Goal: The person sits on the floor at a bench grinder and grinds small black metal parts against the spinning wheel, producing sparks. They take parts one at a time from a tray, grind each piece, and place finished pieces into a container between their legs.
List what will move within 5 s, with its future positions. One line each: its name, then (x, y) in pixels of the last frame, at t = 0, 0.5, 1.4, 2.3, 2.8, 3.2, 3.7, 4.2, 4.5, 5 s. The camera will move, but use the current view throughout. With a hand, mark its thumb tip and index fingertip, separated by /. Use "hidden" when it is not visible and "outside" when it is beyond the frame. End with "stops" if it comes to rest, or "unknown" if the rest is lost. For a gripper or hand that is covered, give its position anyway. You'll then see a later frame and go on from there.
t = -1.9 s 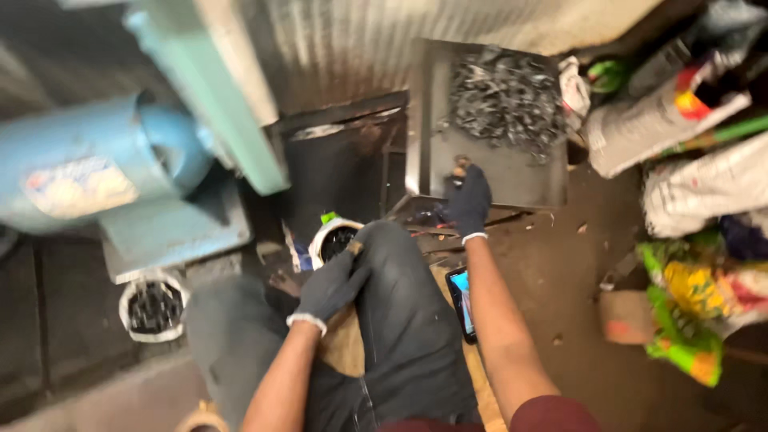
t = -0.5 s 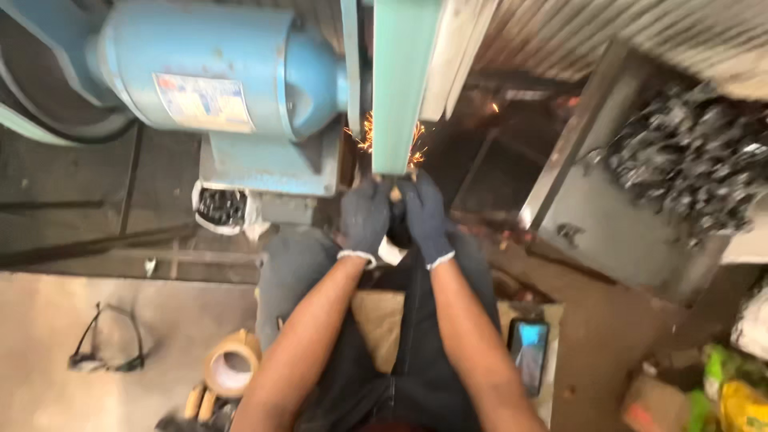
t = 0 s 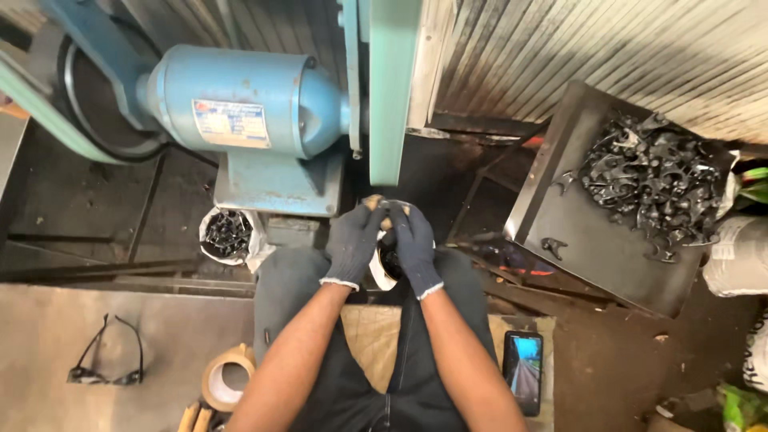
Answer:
small black forked metal part: (390, 204) (430, 205) (384, 200) (395, 213) (381, 202) (386, 199) (405, 196) (392, 234) (396, 217) (388, 198)
left hand: (383, 207)/(377, 212) (414, 213)/(403, 220) (379, 201)/(379, 212) (384, 226)/(384, 211) (375, 209)/(370, 213) (382, 207)/(377, 213) (400, 200)/(397, 208) (385, 228)/(384, 228) (383, 224)/(390, 231) (382, 199)/(386, 204)
right hand: (396, 212)/(390, 208) (430, 213)/(432, 205) (392, 208)/(390, 210) (399, 220)/(393, 214) (390, 212)/(387, 213) (398, 209)/(393, 209) (415, 196)/(410, 202) (393, 247)/(396, 216) (391, 246)/(387, 213) (389, 207)/(381, 196)

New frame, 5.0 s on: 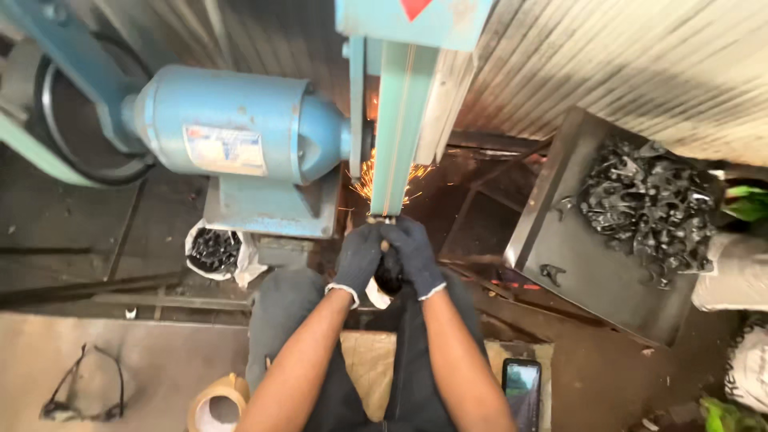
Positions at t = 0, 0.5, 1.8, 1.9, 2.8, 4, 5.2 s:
small black forked metal part: (384, 220) (385, 221) (395, 239) (398, 228) hidden hidden hidden
small black forked metal part: (551, 274) (551, 274) (551, 274) (551, 274) (551, 274) (407, 297) (429, 236)
left hand: (378, 222)/(382, 225) (378, 228)/(375, 232) (392, 241)/(386, 248) (390, 237)/(391, 240) (422, 303)/(407, 293) (405, 303)/(407, 279) (410, 241)/(410, 231)
right hand: (385, 230)/(376, 218) (380, 235)/(374, 218) (405, 237)/(419, 213) (407, 224)/(412, 210) (541, 364)/(580, 348) (407, 297)/(414, 294) (428, 248)/(429, 234)

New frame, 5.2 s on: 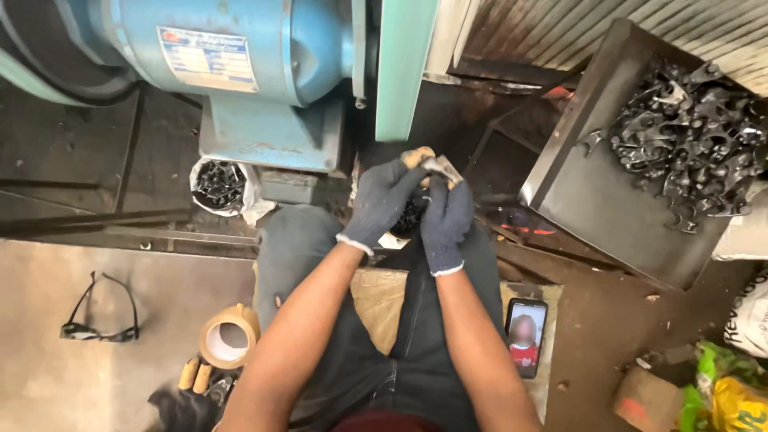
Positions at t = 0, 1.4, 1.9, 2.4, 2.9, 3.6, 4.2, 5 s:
small black forked metal part: (439, 168) (391, 151) (403, 141) (398, 161) (390, 145) (414, 143) (400, 195) (409, 192)
left hand: (419, 172)/(419, 163) (383, 155)/(383, 164) (424, 155)/(426, 146) (382, 155)/(392, 150) (385, 154)/(379, 162) (408, 153)/(404, 162) (395, 185)/(387, 187) (397, 194)/(405, 201)
right hand: (437, 180)/(439, 167) (398, 158)/(395, 157) (421, 153)/(419, 149) (412, 166)/(409, 162) (400, 151)/(397, 151) (424, 145)/(418, 151) (398, 202)/(408, 169) (397, 216)/(397, 178)

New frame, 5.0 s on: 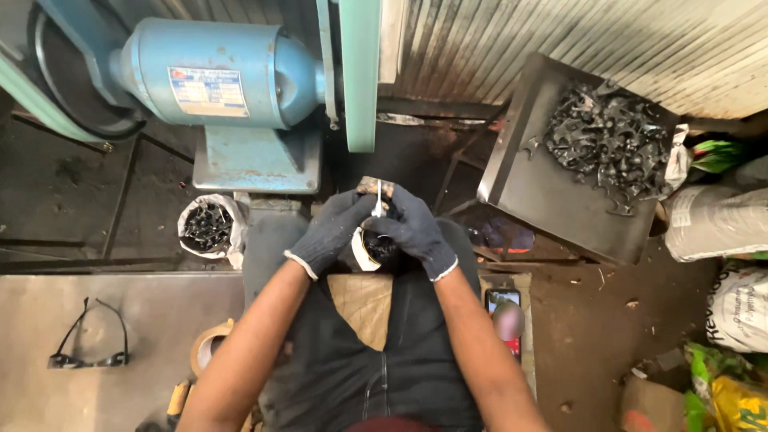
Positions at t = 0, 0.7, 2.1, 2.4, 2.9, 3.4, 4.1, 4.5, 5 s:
small black forked metal part: (379, 196) (373, 180) (375, 178) (383, 180) (383, 163) hidden hidden hidden hidden
small black forked metal part: (532, 146) (532, 146) (532, 146) (532, 146) (532, 146) (479, 173) (402, 213) (389, 195) (355, 173)
left hand: (370, 204)/(379, 210) (363, 189)/(367, 189) (364, 183)/(365, 189) (378, 188)/(374, 192) (375, 186)/(372, 182) (400, 230)/(392, 227) (388, 229)/(386, 207) (377, 209)/(369, 187) (344, 178)/(340, 183)
right hand: (371, 222)/(369, 190) (367, 195)/(359, 174) (373, 190)/(368, 172) (388, 176)/(395, 159) (395, 159)/(395, 150) (522, 169)/(528, 154) (413, 217)/(415, 201) (391, 204)/(382, 204) (361, 186)/(354, 178)

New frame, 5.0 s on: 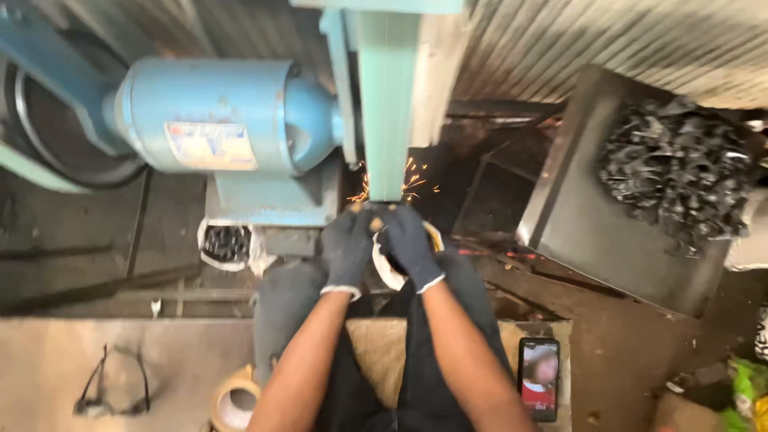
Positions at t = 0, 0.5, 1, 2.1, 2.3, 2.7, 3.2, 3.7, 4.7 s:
small black forked metal part: (379, 206) (408, 228) (421, 210) (404, 201) (396, 215) (391, 228) (389, 208) (403, 201) (387, 231)
left hand: (367, 212)/(363, 213) (397, 226)/(388, 224) (408, 215)/(402, 208) (397, 205)/(393, 211) (385, 220)/(383, 216) (376, 220)/(376, 221) (382, 212)/(378, 214) (399, 207)/(395, 216) (382, 220)/(385, 228)
right hand: (386, 218)/(378, 208) (413, 228)/(411, 217) (425, 214)/(421, 205) (409, 207)/(406, 208) (401, 215)/(393, 217) (396, 226)/(393, 227) (400, 212)/(396, 212) (416, 199)/(409, 199) (383, 231)/(374, 216)

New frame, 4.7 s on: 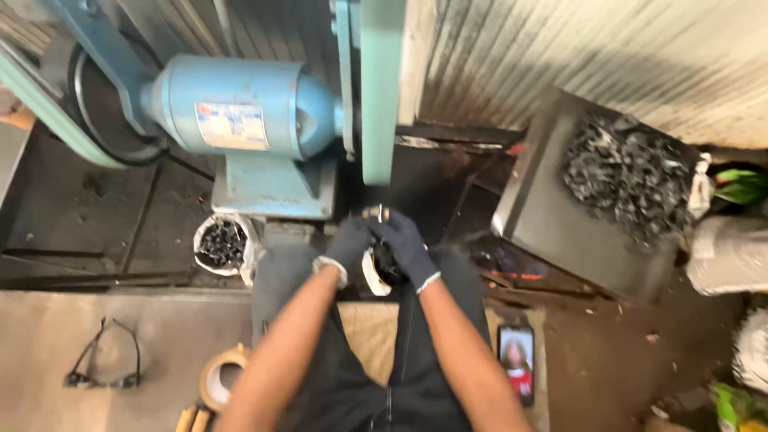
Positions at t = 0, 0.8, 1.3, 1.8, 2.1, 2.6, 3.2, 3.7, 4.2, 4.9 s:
small black forked metal part: (379, 215) (380, 206) (389, 221) (383, 201) (395, 209) (400, 203) hidden hidden hidden hidden
small black forked metal part: hidden hidden hidden hidden hidden hidden hidden hidden (559, 226) (399, 243)
left hand: (375, 211)/(377, 221) (373, 208)/(371, 210) (377, 217)/(378, 223) (374, 208)/(381, 212) (388, 216)/(385, 218) (388, 212)/(395, 211) (389, 235)/(382, 226) (428, 267)/(426, 263) (412, 294)/(409, 285) (405, 252)/(406, 241)
right hand: (376, 220)/(369, 207) (378, 220)/(373, 205) (383, 238)/(377, 211) (380, 205)/(373, 198) (399, 215)/(398, 196) (404, 199)/(408, 187) (452, 203)/(452, 194) (539, 202)/(550, 195) (566, 227)/(576, 213) (409, 250)/(417, 231)

